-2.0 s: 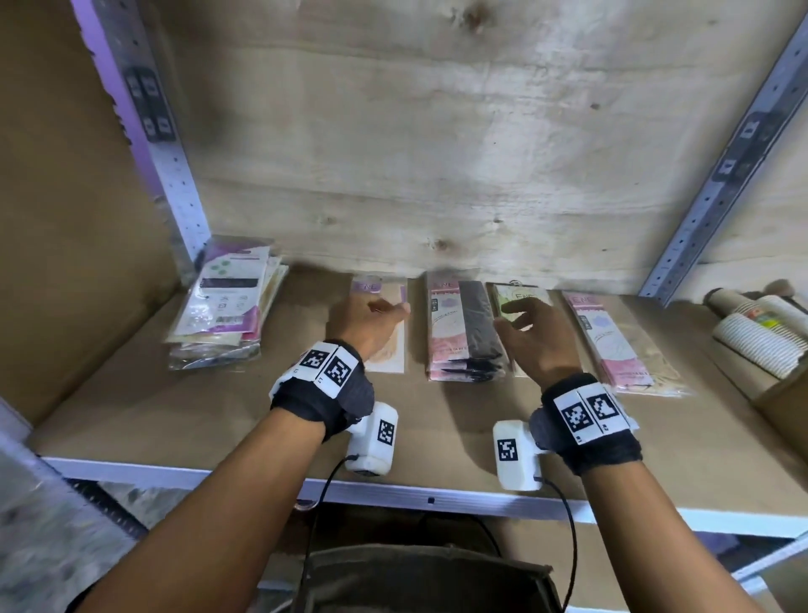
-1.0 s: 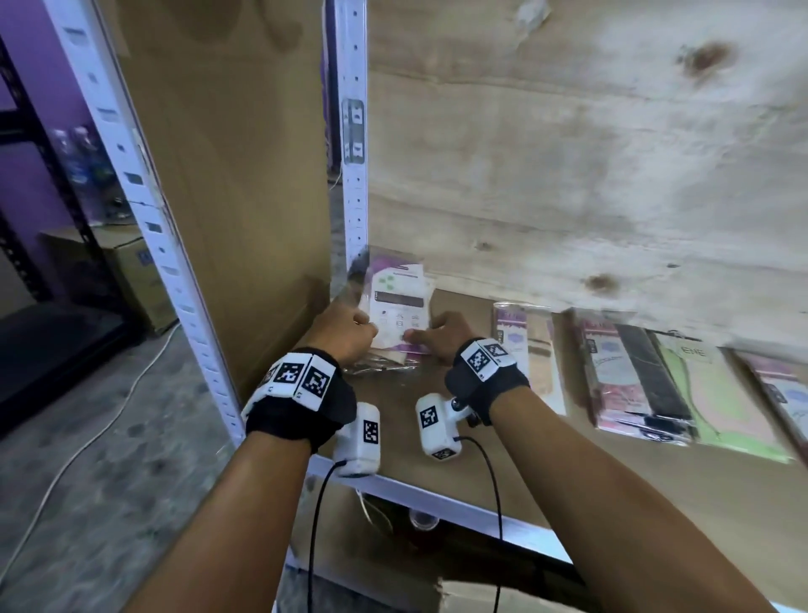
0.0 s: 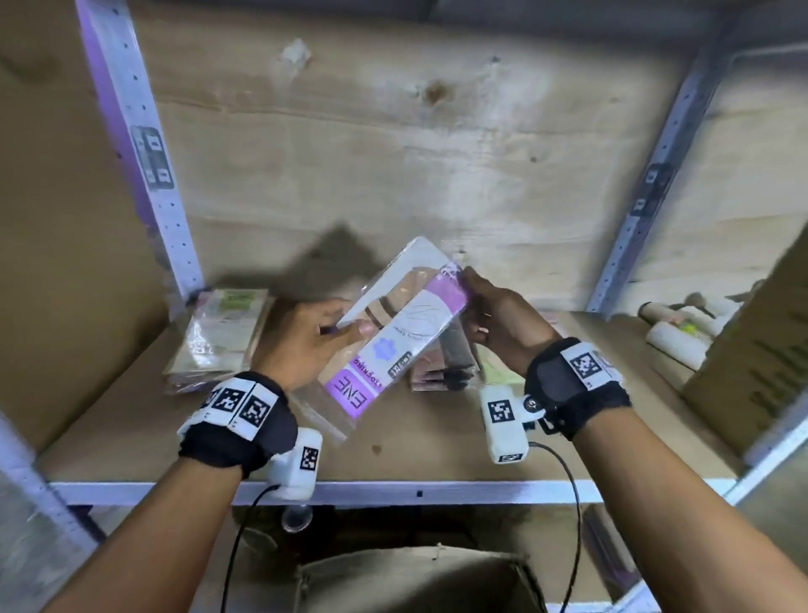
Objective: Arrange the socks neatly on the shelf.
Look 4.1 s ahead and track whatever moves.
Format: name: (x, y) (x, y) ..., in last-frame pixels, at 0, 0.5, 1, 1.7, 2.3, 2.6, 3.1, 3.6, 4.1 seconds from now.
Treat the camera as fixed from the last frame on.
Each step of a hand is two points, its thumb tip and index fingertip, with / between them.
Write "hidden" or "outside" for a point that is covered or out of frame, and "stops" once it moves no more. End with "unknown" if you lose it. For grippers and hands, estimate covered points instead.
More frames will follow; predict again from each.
purple-label sock packet: (385, 335) (425, 383) (421, 372) (414, 365) (373, 322) (355, 320) (359, 339) stops
green packet of peach liner socks: (222, 329) (222, 329) (222, 329) (222, 329) (222, 329) (222, 329) (222, 329) (220, 304) (218, 327)
left hand: (371, 327)/(376, 320) (387, 373)/(381, 377) (352, 326)/(355, 335) (322, 304)/(334, 320) (381, 360)/(377, 348) (354, 357)/(345, 346) (357, 377)/(336, 368) (276, 312)/(261, 308) (214, 343)/(202, 344)
right hand: (465, 271)/(458, 295) (484, 351)/(490, 351) (483, 372)/(472, 346) (480, 373)/(474, 358) (397, 350)/(414, 335) (378, 347)/(393, 340) (373, 370)/(397, 325) (364, 332)/(378, 339) (230, 342)/(250, 355)

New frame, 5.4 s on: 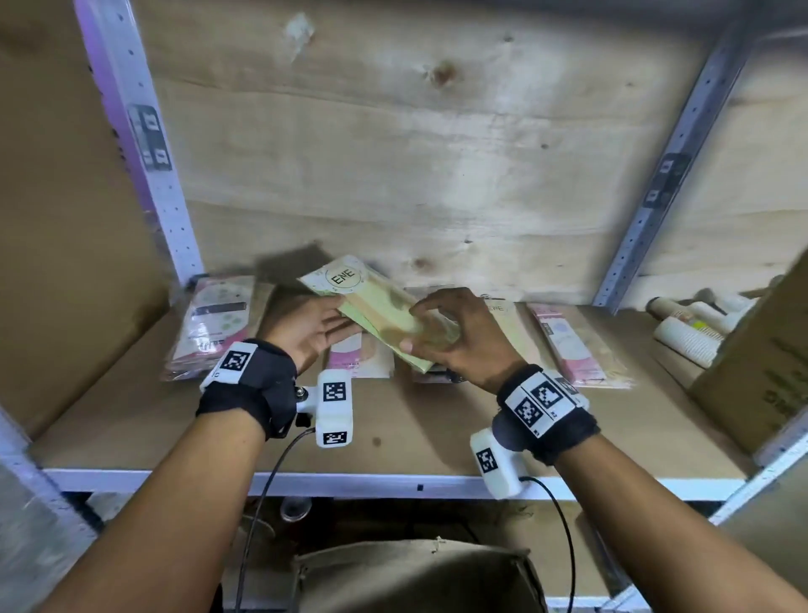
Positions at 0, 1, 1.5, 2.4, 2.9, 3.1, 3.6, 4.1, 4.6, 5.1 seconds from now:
green packet of peach liner socks: (383, 311) (436, 375) (468, 346) (512, 332) stops
pink-label beige stocking packet: (215, 319) (215, 319) (215, 319) (215, 319) (215, 319) (215, 319) (215, 319) (224, 314) (268, 319) (375, 278)
left hand: (347, 300)/(354, 294) (387, 299)/(388, 310) (464, 386)/(458, 365) (504, 343)/(494, 332) (497, 344)/(492, 333) (501, 320)/(488, 309) (318, 319)/(323, 334) (193, 333)/(192, 325) (228, 335)/(227, 307) (349, 304)/(352, 294)
right hand: (407, 347)/(414, 320) (485, 400)/(475, 376) (495, 377)/(495, 369) (538, 357)/(545, 345) (537, 361)/(546, 350) (540, 338)/(550, 330) (422, 366)/(419, 364) (267, 332)/(267, 329) (297, 324)/(300, 306) (445, 231)/(425, 258)

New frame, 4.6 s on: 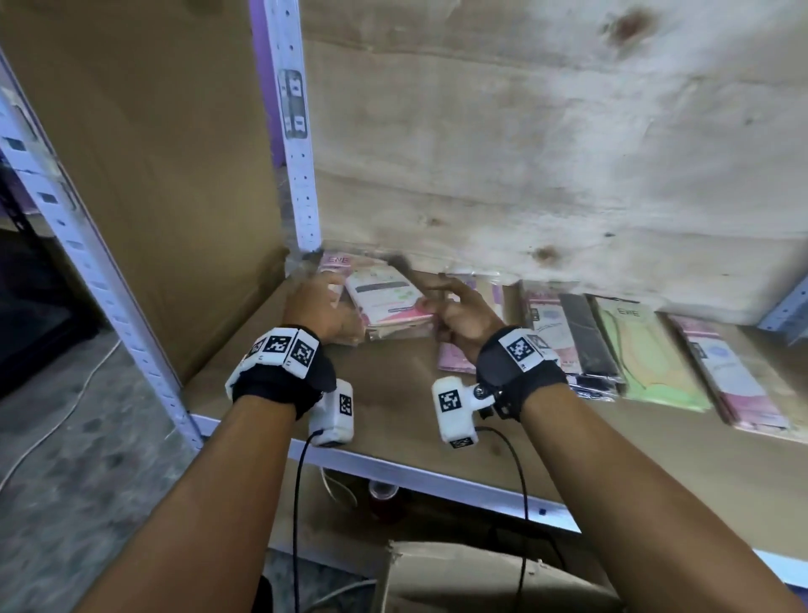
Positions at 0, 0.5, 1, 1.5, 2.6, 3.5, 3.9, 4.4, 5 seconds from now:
pink-label beige stocking packet: (386, 298) (521, 269) (567, 358) (549, 391) (595, 400) (628, 345) (731, 325) (751, 362) (756, 371)
left hand: (350, 310)/(349, 282) (493, 297)/(497, 286) (566, 352)/(557, 345) (517, 284)/(500, 302) (537, 280)/(536, 306) (635, 400)/(611, 375) (736, 377)/(709, 355) (771, 403)/(723, 363) (778, 398)/(725, 370)
right hand: (419, 308)/(423, 289) (630, 224)/(598, 254) (607, 392)/(593, 384) (623, 409)/(596, 388) (691, 423)/(677, 416) (680, 394)/(675, 381) (782, 375)/(792, 367) outside outside

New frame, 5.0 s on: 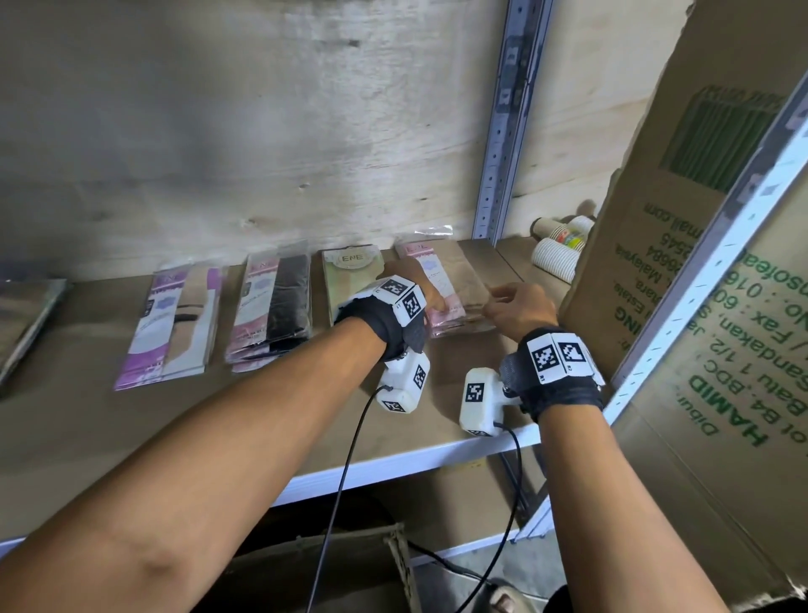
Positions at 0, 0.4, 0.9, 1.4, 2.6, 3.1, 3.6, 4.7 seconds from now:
pink-label beige stocking packet: (19, 319) (19, 319) (19, 319) (41, 328) (253, 328) (258, 353) (254, 370) (238, 300)
left hand: (451, 301)/(420, 289) (299, 281)/(298, 301) outside outside (77, 268)/(96, 283) (102, 263)/(122, 301) (101, 290)/(117, 312) (197, 373)/(216, 364)
right hand: (486, 305)/(491, 293) (434, 299)/(431, 299) (146, 318)/(146, 324) outside/(3, 370) (282, 321)/(273, 322) (299, 353)/(294, 350) (301, 374)/(291, 368) (225, 363)/(242, 349)

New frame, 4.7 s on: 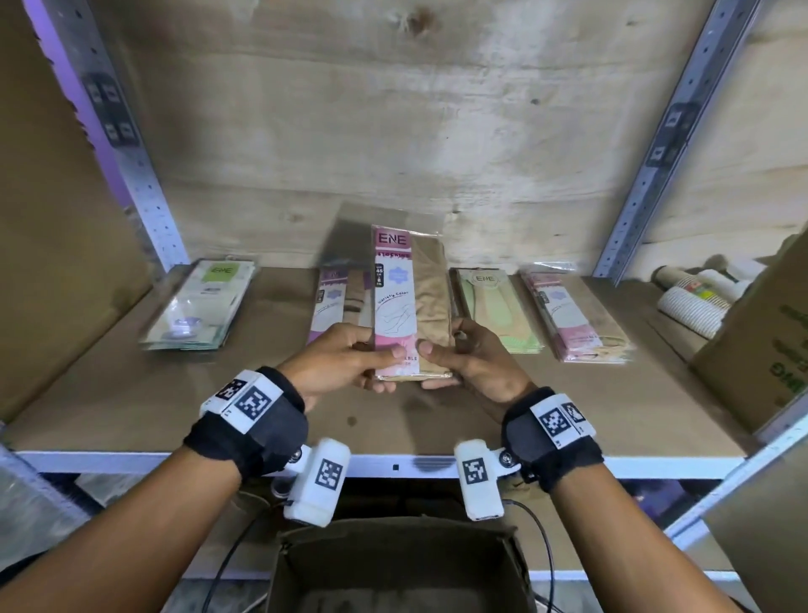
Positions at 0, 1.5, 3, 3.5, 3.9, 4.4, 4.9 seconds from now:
pink-label beige stocking packet: (410, 301) (439, 289) (571, 308) stops
green packet of gray liner socks: (202, 302) (202, 302) (202, 302) (202, 302) (202, 302) (224, 304) (228, 308)
left hand: (404, 353)/(409, 349) (349, 227)/(368, 257) (567, 329)/(547, 315) (496, 283)/(490, 285) (274, 254)/(290, 279) (173, 309)/(181, 312) (180, 310)/(181, 322)
right hand: (420, 350)/(431, 341) (497, 336)/(493, 334) (615, 327)/(623, 327) (603, 298)/(601, 306) (412, 298)/(413, 310) (234, 320)/(238, 329) (239, 332)/(251, 335)

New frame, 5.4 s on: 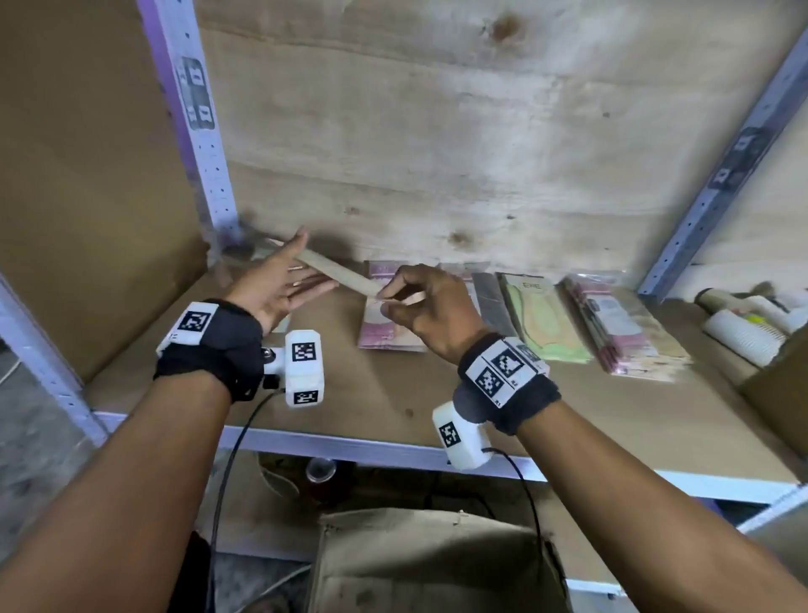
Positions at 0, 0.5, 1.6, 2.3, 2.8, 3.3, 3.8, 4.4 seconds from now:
green packet of gray liner socks: (343, 274) (456, 330) (501, 319) (541, 291) (546, 316) stops
teal-label stocking packet: hidden (289, 287) (289, 287) (289, 287) (289, 287) (289, 287) (289, 287) (268, 290)
left hand: (311, 233)/(316, 253) (427, 290)/(433, 286) (487, 289)/(468, 294) (549, 321)/(528, 311) unknown
right hand: (385, 310)/(387, 304) (499, 335)/(498, 323) (567, 344)/(559, 330) (572, 318)/(592, 306) (581, 332)/(591, 319) (582, 326)/(589, 314) (429, 296)/(429, 300) (280, 316)/(292, 319)

